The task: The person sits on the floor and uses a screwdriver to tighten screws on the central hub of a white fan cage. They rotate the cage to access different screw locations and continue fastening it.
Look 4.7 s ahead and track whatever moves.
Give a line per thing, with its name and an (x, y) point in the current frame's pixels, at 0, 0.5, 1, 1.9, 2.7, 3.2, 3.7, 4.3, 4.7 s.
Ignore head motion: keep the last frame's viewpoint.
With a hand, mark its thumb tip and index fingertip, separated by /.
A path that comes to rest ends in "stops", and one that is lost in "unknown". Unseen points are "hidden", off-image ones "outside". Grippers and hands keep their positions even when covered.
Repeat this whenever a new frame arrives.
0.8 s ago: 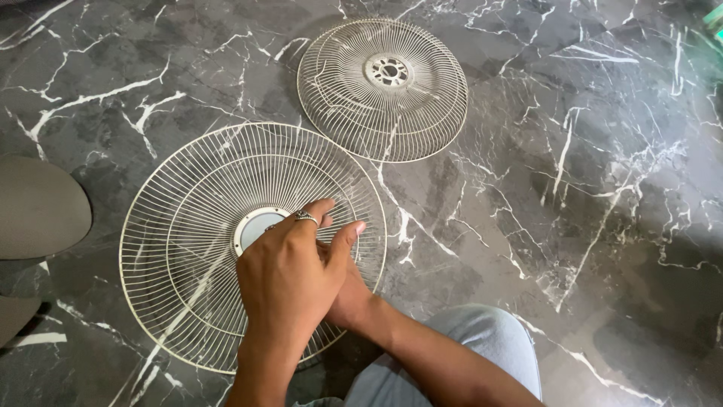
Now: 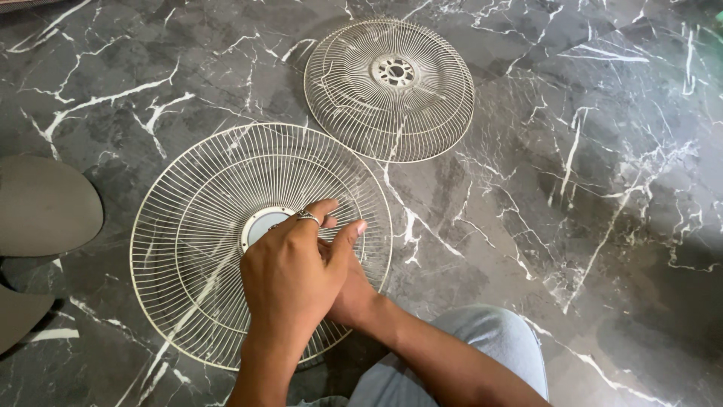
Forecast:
left hand: (361, 225)/(328, 207) (358, 226)/(326, 206) (358, 228)/(325, 207) (361, 227)/(328, 208) (359, 228)/(327, 208) (360, 226)/(327, 206) (359, 228)/(326, 209) (354, 224)/(327, 205) (358, 197)/(334, 185)
right hand: (295, 284)/(294, 262) (292, 279)/(290, 260) (291, 281)/(291, 260) (293, 283)/(291, 261) (292, 284)/(291, 264) (293, 284)/(292, 265) (293, 285)/(290, 263) (297, 281)/(298, 261) (308, 269)/(309, 253)

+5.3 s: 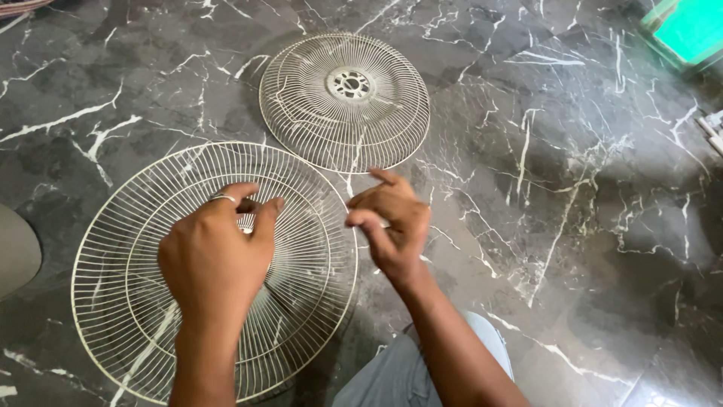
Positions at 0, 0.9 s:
left hand: (275, 203)/(252, 196) (299, 208)/(277, 197)
right hand: (347, 204)/(349, 213) (299, 237)/(307, 239)

